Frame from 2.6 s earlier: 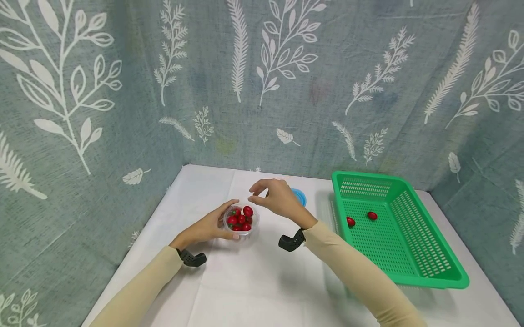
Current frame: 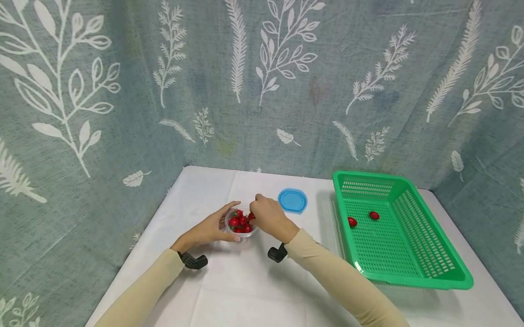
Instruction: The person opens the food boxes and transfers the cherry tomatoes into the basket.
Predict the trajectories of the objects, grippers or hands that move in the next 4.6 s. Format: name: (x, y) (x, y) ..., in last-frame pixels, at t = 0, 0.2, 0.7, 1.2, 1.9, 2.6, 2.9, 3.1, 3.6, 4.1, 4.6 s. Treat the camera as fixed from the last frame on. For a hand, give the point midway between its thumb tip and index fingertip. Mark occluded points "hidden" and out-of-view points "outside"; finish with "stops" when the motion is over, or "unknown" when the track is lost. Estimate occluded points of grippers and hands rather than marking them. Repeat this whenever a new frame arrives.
red cherry tomato: (251, 216) (254, 212) (255, 207) (269, 198) (292, 193) (320, 193) (333, 194) (341, 194) (357, 196) (367, 202) (373, 206)
right hand: (242, 219) (242, 215) (243, 210) (256, 201) (279, 196) (307, 197) (319, 196) (327, 196) (344, 197) (354, 203) (359, 207)

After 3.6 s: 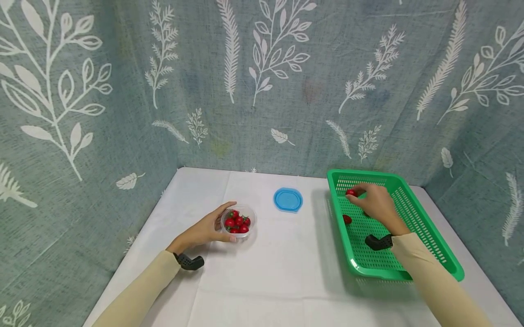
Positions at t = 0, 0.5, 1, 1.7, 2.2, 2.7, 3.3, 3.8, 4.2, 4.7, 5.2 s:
red cherry tomato: (351, 193) (361, 199) (367, 203) (347, 212) stops
right hand: (338, 195) (348, 201) (353, 205) (355, 204) (338, 195) (313, 188) (278, 189) (251, 198) (237, 210) (229, 214) (224, 219)

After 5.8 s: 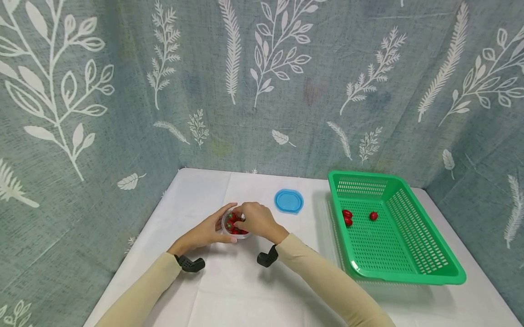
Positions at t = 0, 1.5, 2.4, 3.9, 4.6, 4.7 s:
red cherry tomato: (235, 216) (236, 212) (256, 200) (318, 191) (347, 190) (350, 191)
right hand: (224, 220) (224, 214) (243, 201) (305, 194) (334, 191) (337, 191)

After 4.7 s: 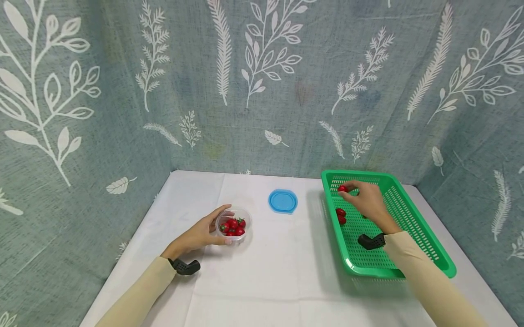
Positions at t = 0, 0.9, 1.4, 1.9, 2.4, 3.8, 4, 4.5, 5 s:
red cherry tomato: (343, 190) (361, 200) (362, 205) (360, 216) stops
right hand: (330, 190) (349, 202) (350, 206) (346, 200) (325, 192) (257, 204) (248, 208) (229, 221) (219, 229)

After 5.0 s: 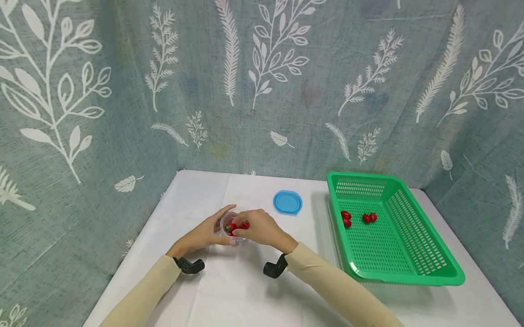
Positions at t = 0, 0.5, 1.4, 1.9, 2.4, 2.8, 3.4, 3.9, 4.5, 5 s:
red cherry tomato: (231, 227) (231, 227) (231, 225) (231, 225) (233, 222) (239, 219) (247, 210) (265, 199) (294, 195) (317, 195)
right hand: (224, 229) (220, 230) (219, 229) (218, 230) (219, 227) (223, 223) (233, 211) (253, 200) (281, 196) (304, 197)

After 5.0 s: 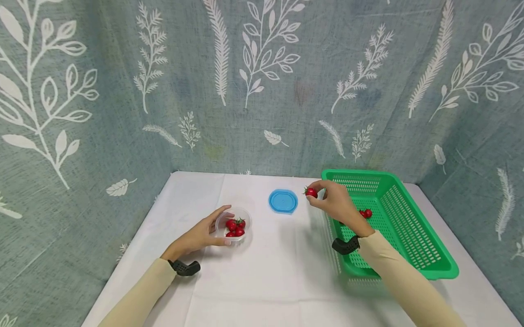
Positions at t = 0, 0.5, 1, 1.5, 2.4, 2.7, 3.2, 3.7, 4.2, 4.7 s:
red cherry tomato: (311, 193) (332, 193) (350, 196) (362, 197) (368, 205) (364, 208) (346, 235) stops
right hand: (298, 196) (319, 193) (336, 195) (348, 197) (354, 206) (351, 207) (348, 201) (321, 196) (287, 195) (260, 205)

